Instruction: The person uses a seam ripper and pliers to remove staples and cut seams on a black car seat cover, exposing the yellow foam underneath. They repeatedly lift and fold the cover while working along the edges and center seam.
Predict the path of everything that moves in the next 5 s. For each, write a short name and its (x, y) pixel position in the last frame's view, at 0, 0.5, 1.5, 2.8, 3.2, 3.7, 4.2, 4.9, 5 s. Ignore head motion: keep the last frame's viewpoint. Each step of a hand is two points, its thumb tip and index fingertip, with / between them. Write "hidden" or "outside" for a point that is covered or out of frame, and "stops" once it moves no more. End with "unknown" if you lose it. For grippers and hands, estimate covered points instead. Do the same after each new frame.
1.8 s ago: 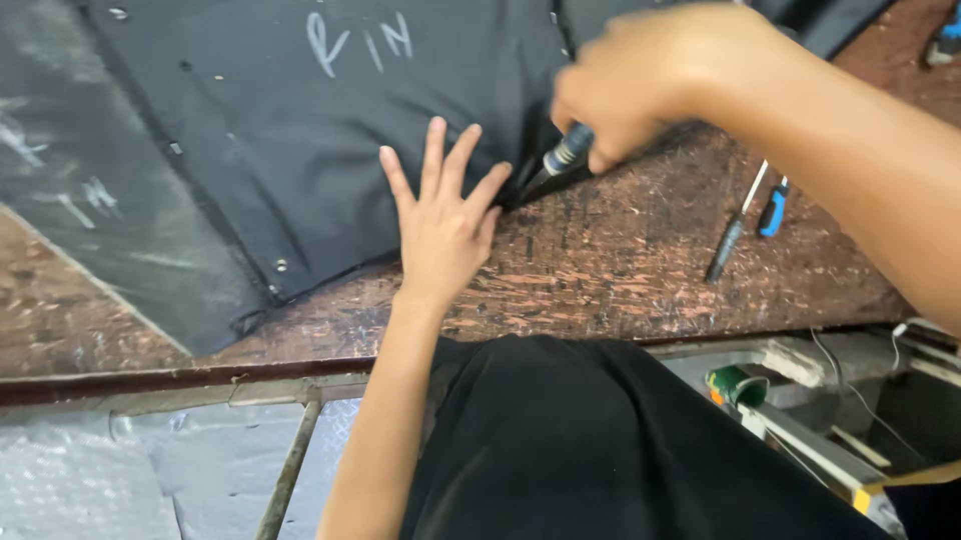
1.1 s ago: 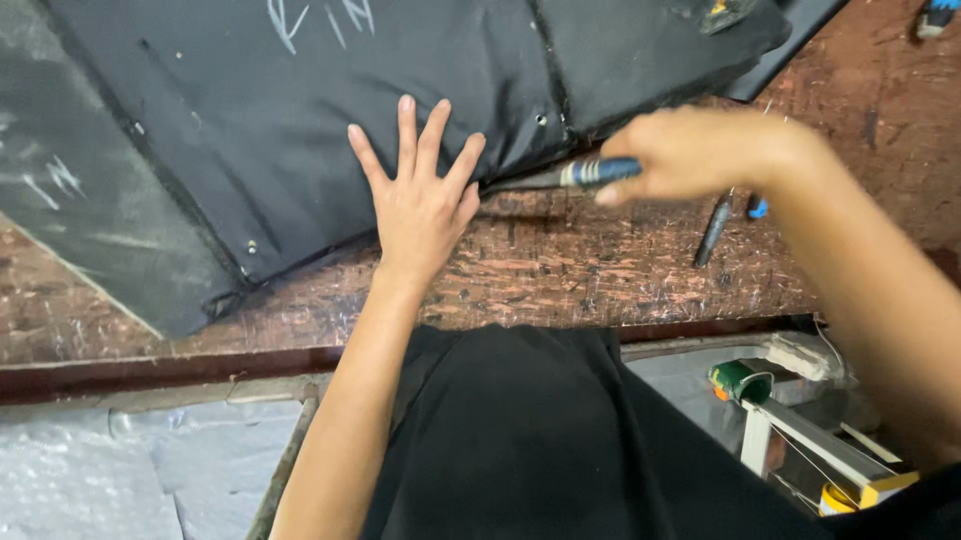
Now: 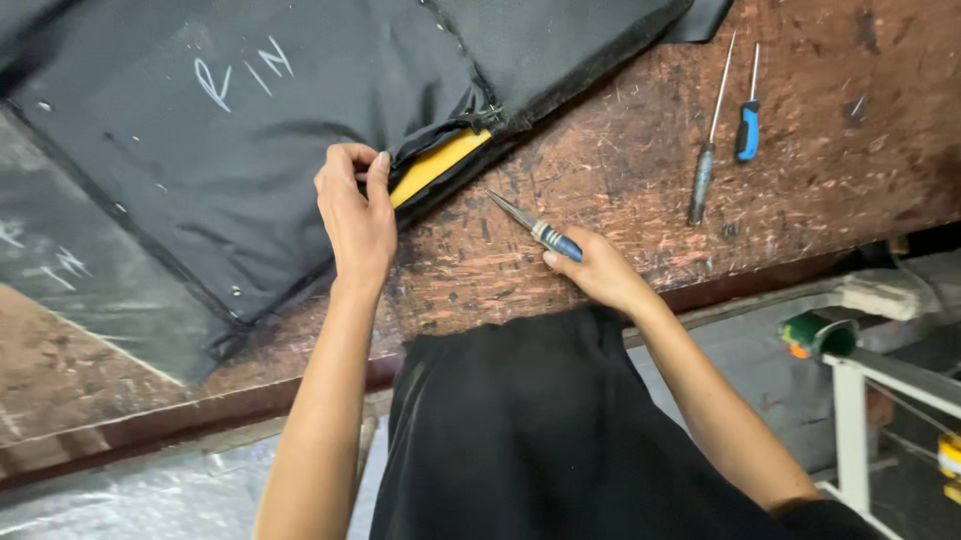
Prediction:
blue-handled needle-nose pliers: (545, 234) (541, 210) (566, 232) stops
black car seat cover: (255, 127) (260, 91) (265, 80) (270, 88) (281, 88) (294, 98) stops
left hand: (381, 155)/(368, 151) (418, 155)/(406, 128) (407, 154)/(400, 144) (441, 210)/(413, 159) (443, 188)/(418, 171) (440, 187)/(406, 163) (445, 188)/(421, 162) stops
right hand: (545, 254)/(564, 256) (550, 242)/(559, 219) (434, 172)/(436, 189) (458, 170)/(459, 182) (531, 157)/(517, 155) (456, 209)/(440, 201) (448, 213)/(440, 186) (450, 223)/(438, 186) (452, 220)/(437, 184)

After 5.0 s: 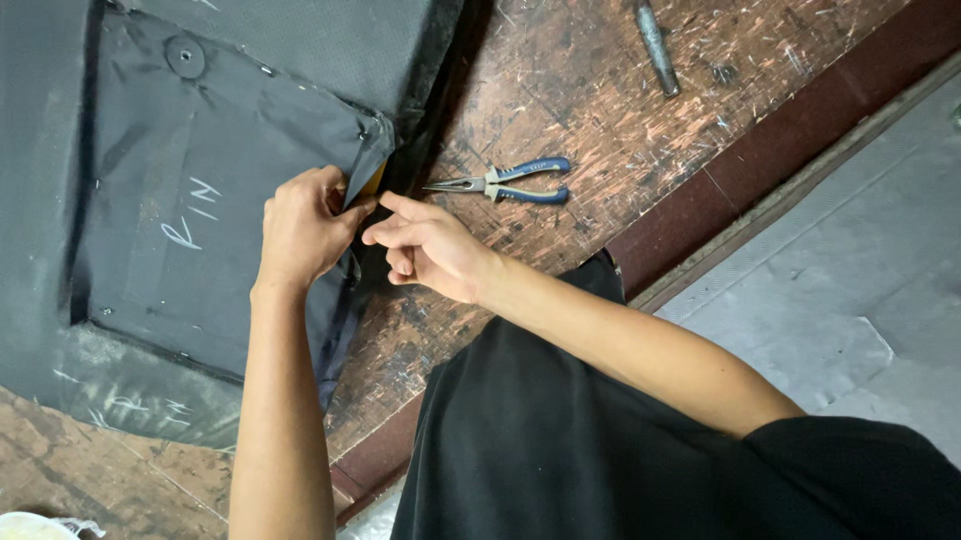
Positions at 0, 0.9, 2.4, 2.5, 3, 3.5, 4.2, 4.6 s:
left hand: (371, 202)/(339, 198) (382, 184)/(351, 153) (367, 167)/(348, 149) (367, 167)/(348, 149) (366, 166)/(346, 150) (387, 159)/(349, 140) (347, 125)/(336, 140) (373, 128)/(340, 122)
right hand: (386, 229)/(371, 203) (417, 205)/(400, 172) (388, 176)/(407, 190) (396, 177)/(411, 190) (399, 181)/(419, 192) (402, 178)/(416, 192) (417, 114)/(427, 130) (417, 116)/(431, 134)

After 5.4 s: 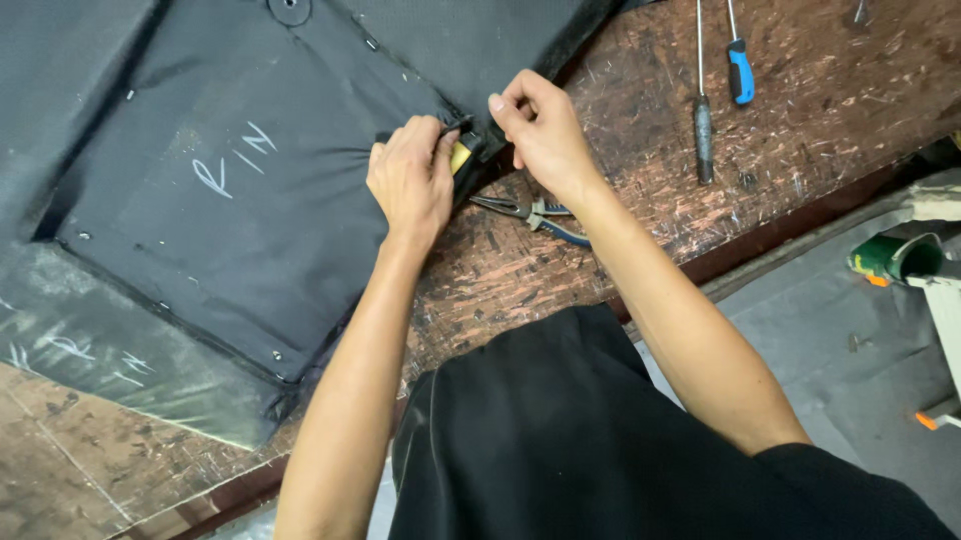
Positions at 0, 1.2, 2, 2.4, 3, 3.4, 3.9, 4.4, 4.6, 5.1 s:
blue-handled needle-nose pliers: (536, 216) (531, 227) (521, 191) (522, 190) (547, 134) (537, 131) (519, 190) (535, 261) (542, 291) (541, 270)
left hand: (453, 130)/(439, 142) (437, 125)/(431, 136) (438, 124)/(433, 136) (440, 123)/(435, 133) (444, 131)/(436, 143) (411, 133)/(411, 143) (297, 156)/(289, 142) (465, 216)/(463, 201) (459, 254)/(465, 249) (345, 284)/(336, 268)
right hand: (493, 99)/(504, 117) (527, 256)/(529, 252) (517, 195)/(522, 216) (525, 214)/(523, 220) (582, 134)/(560, 117) (564, 115)/(544, 108) (504, 218)/(505, 208) (520, 293)/(520, 279) (540, 322)/(529, 313) (536, 299)/(538, 292)

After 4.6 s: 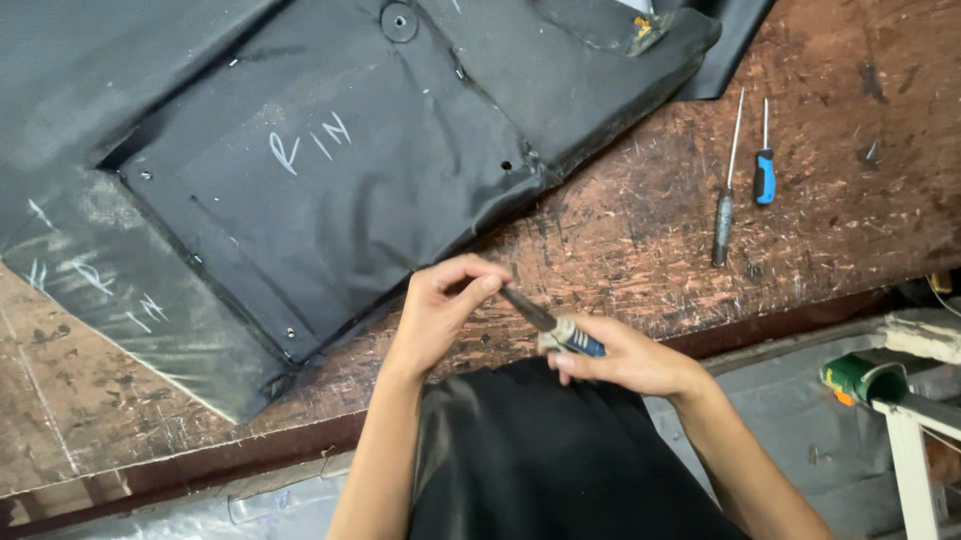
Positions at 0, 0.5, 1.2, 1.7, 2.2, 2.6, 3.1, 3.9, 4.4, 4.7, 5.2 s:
blue-handled needle-nose pliers: (563, 332) (561, 313) (554, 326) (506, 311) (485, 270) (468, 251) (426, 211) (449, 217) (448, 211) (441, 215) (444, 227)
left hand: (497, 280)/(503, 278) (384, 284)/(379, 267) (458, 310)/(451, 289) (354, 244)/(329, 219) (350, 232)/(329, 209) (346, 232)/(325, 208) (343, 229)/(321, 205) stops
right hand: (555, 360)/(543, 350) (550, 339)/(552, 333) (545, 351)/(551, 330) (522, 340)/(528, 314) (495, 298)/(526, 293) (478, 276)/(509, 268) (443, 180)/(423, 186) (464, 234)/(486, 197) (463, 226)/(481, 190) (455, 229)/(473, 199) (458, 242)/(476, 210)

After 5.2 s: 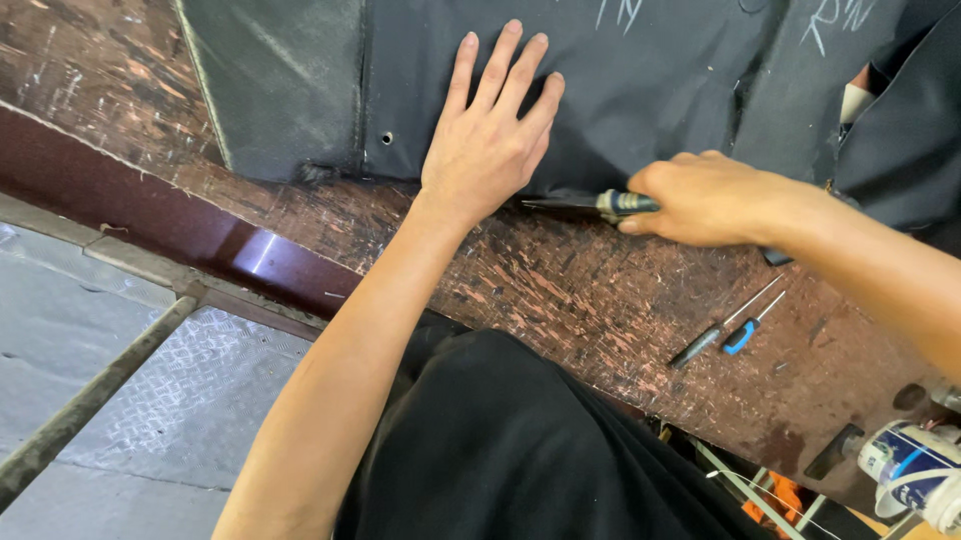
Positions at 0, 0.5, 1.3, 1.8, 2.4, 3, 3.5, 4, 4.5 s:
blue-handled needle-nose pliers: (613, 206) (601, 201) (604, 206) (621, 249) (636, 340) (623, 324) (622, 322) stops
black car seat cover: (593, 57) (593, 57) (593, 57) (593, 57) (593, 57) (593, 57) (615, 25) (603, 20) (600, 14)
left hand: (543, 123)/(552, 78) (542, 124)/(551, 79) (540, 123)/(547, 82) (548, 125)/(560, 86) (573, 307)/(576, 300) (659, 226)/(702, 214) (671, 52)/(662, 48) (623, 205)/(650, 155) (619, 220)/(656, 159)
right hand: (625, 233)/(647, 218) (610, 228)/(630, 214) (644, 215)/(622, 180) (681, 253)/(642, 223) (667, 372)/(657, 329) (603, 323)/(610, 317) stops

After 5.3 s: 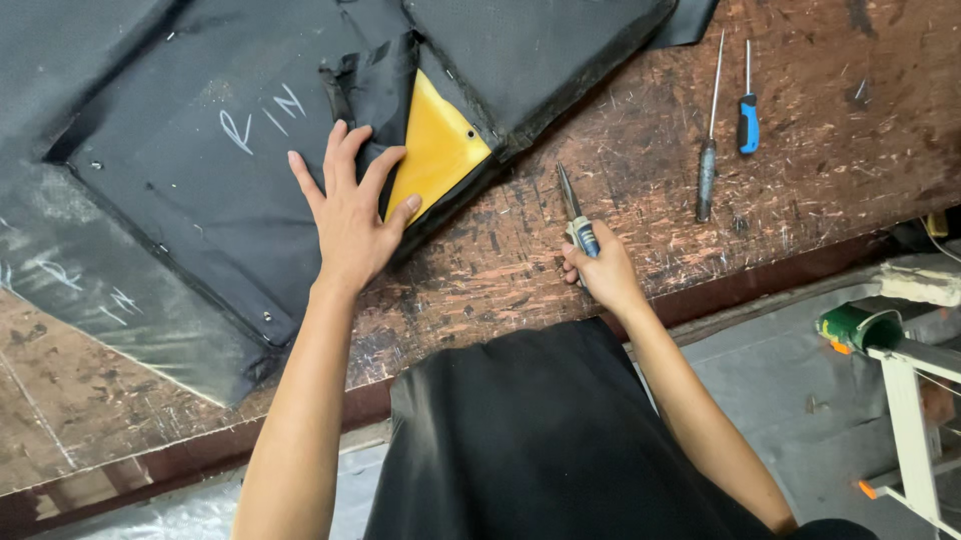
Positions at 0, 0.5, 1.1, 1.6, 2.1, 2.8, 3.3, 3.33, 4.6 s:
blue-handled needle-nose pliers: (581, 231) (582, 234) (580, 233) (579, 234) (578, 233) (580, 231) (580, 230) (580, 230) (384, 273)
black car seat cover: (267, 129) (271, 130) (267, 126) (270, 123) (270, 120) (265, 140) (274, 155) stops
left hand: (419, 201)/(402, 156) (431, 225)/(413, 153) (427, 219)/(421, 171) (452, 217)/(443, 161) (448, 178)/(452, 137) (339, 278)/(328, 252) (300, 333)/(292, 323) (315, 332)/(309, 322) (228, 253)/(176, 225)
right hand: (565, 246)/(570, 241) (564, 246)/(568, 238) (564, 249)/(569, 243) (566, 251)/(571, 246) (565, 246)/(570, 242) (566, 248)/(570, 240) (568, 246)/(568, 238) (568, 245)/(569, 239) (395, 299)/(426, 272)

